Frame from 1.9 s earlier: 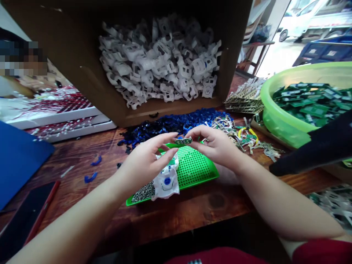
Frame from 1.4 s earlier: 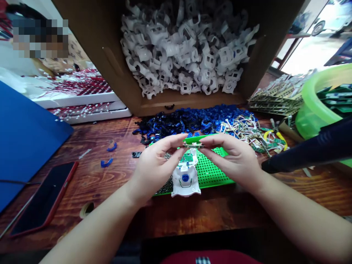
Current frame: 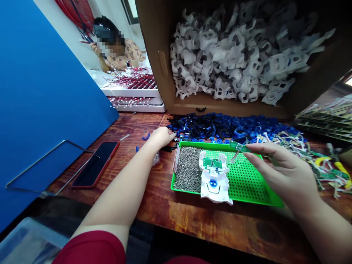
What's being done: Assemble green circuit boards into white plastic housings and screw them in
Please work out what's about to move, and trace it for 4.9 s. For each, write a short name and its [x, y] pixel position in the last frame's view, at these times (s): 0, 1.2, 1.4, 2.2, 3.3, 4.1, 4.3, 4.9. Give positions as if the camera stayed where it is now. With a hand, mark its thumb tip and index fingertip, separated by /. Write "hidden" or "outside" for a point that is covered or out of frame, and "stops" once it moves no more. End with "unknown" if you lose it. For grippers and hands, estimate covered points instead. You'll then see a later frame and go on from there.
small green circuit board: [239, 147] [232, 159] [231, 158] [229, 162] stops
left hand: [177, 135]/[172, 138] [230, 169]/[227, 162] [229, 167]/[225, 161] [223, 175]/[231, 164] [229, 169]/[231, 160] [232, 166]/[229, 159] [230, 167]/[227, 162] [230, 166]/[217, 156]
right hand: [249, 157]/[248, 149] [243, 169]/[239, 162] [242, 169]/[238, 160] [235, 177]/[237, 166] [234, 172]/[228, 157] [235, 170]/[228, 158] [234, 172]/[226, 161] [233, 170]/[227, 162]

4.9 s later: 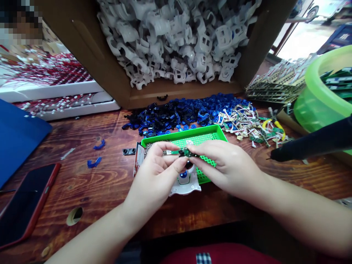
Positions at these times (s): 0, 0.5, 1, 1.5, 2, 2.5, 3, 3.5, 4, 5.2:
white plastic housing with circuit board: [185, 176] [185, 176] [185, 176] [185, 176] [181, 161] [184, 150] [179, 142] [182, 155] [173, 148] [174, 150]
small green circuit board: [188, 153] [182, 147] [193, 135] [183, 147] [181, 153] [205, 137] [198, 136] [192, 138] [181, 158] [179, 162]
black plastic bracket: [187, 159] [182, 157] [193, 142] [184, 149] [182, 156] [206, 141] [199, 140] [195, 148] [185, 164] [182, 167]
left hand: [190, 158]/[178, 150] [179, 150]/[178, 142] [178, 159]/[173, 148] [173, 191]/[166, 185] [179, 170]/[172, 172] [188, 155]/[176, 149] [186, 157]/[177, 135] [194, 172]/[180, 145] [186, 168]/[172, 143] [181, 165]/[172, 141]
right hand: [194, 160]/[188, 153] [187, 168]/[186, 148] [197, 153]/[197, 136] [189, 152]/[188, 147] [187, 156]/[187, 155] [212, 144]/[206, 136] [207, 145]/[200, 135] [201, 158]/[197, 135] [197, 173]/[187, 155] [199, 165]/[194, 163]

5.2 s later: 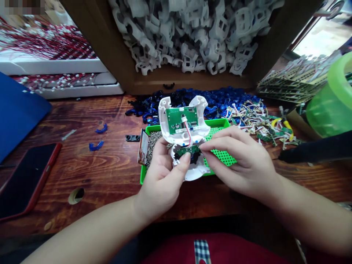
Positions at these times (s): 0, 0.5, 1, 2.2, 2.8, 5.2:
white plastic housing with circuit board: [185, 136] [187, 135] [191, 137] [161, 133] [174, 141] [162, 138]
small green circuit board: [188, 150] [190, 149] [192, 152] [165, 139] [176, 148] [166, 145]
black plastic bracket: [191, 156] [192, 155] [194, 157] [169, 142] [182, 151] [170, 148]
dark electric screwdriver: [321, 149] [321, 149] [321, 149] [345, 135] [303, 62] [267, 86]
left hand: [190, 154]/[181, 129] [191, 154]/[187, 129] [196, 155]/[198, 134] [182, 142]/[179, 128] [191, 152]/[193, 142] [182, 148]/[179, 131]
right hand: [208, 156]/[204, 152] [204, 150]/[209, 135] [201, 155]/[205, 147] outside [256, 81]/[247, 86] [265, 49]/[236, 70]

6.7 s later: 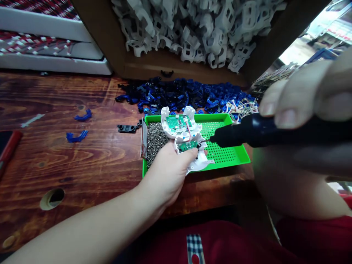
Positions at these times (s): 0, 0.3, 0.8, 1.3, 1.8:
white plastic housing with circuit board: [185, 137] [186, 138] [188, 138] [182, 136] [179, 133]
small green circuit board: [188, 146] [188, 146] [191, 148] [185, 143] [182, 140]
dark electric screwdriver: hidden hidden hidden [290, 79] [280, 57]
left hand: [207, 151]/[204, 132] [207, 151]/[207, 132] [205, 152]/[207, 136] [202, 146]/[205, 134] [198, 140]/[200, 132]

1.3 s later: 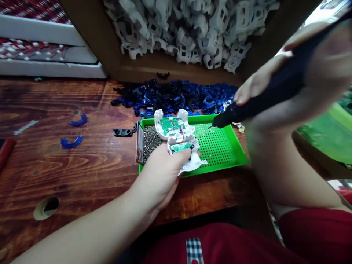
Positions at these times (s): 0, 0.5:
dark electric screwdriver: [283, 81] [273, 58]
right hand: [300, 48]/[270, 56] [243, 76]/[235, 78]

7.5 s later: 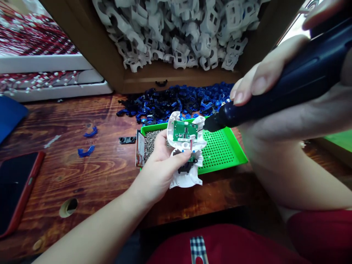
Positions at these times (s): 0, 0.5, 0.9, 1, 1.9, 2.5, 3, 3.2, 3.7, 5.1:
white plastic housing with circuit board: [185, 149] [188, 151] [186, 148] [185, 148] [174, 145] [198, 172] [230, 255] [229, 245] [229, 234] [226, 229]
small green circuit board: [186, 157] [189, 160] [187, 157] [186, 157] [177, 150] [199, 181] outside [231, 255] [230, 244] [228, 240]
black plastic bracket: [186, 166] [189, 170] [186, 166] [184, 166] [179, 159] [203, 196] outside outside [236, 259] [233, 251]
dark electric screwdriver: [291, 82] [293, 80] [295, 78] [295, 77] [254, 62] [347, 68] hidden hidden hidden [296, 49]
left hand: [191, 149]/[182, 131] [193, 153]/[183, 133] [192, 149]/[181, 132] [189, 146]/[179, 132] [186, 151]/[179, 128] [211, 187]/[198, 150] outside/[244, 245] outside/[247, 242] [251, 258]/[242, 218] outside/[244, 232]

